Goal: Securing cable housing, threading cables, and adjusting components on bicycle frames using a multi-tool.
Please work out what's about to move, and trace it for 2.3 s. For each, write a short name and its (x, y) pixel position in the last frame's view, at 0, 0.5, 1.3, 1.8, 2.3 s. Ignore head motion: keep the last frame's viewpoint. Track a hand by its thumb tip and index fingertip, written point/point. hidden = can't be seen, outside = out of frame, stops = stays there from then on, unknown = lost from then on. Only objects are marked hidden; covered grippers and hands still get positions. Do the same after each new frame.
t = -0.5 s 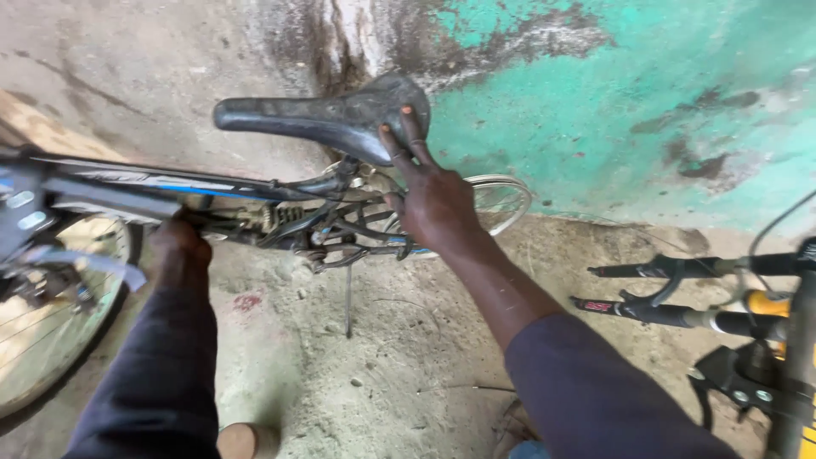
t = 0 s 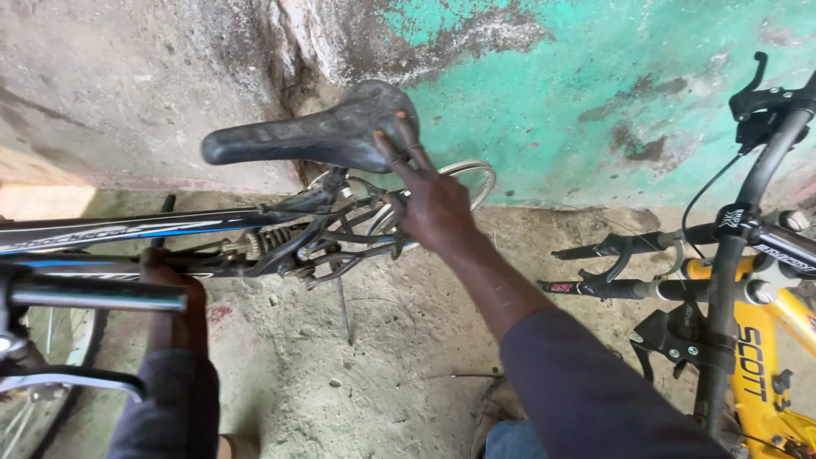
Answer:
black and blue bicycle: (273, 238) (305, 262) (352, 259) (399, 273) (399, 273)
left hand: (174, 240)/(157, 253) (216, 280)/(197, 290) (415, 321)/(418, 318) outside/(801, 374) (651, 283)/(638, 285)
right hand: (392, 197)/(376, 131) (443, 212)/(437, 145) (472, 212)/(491, 157) outside outside

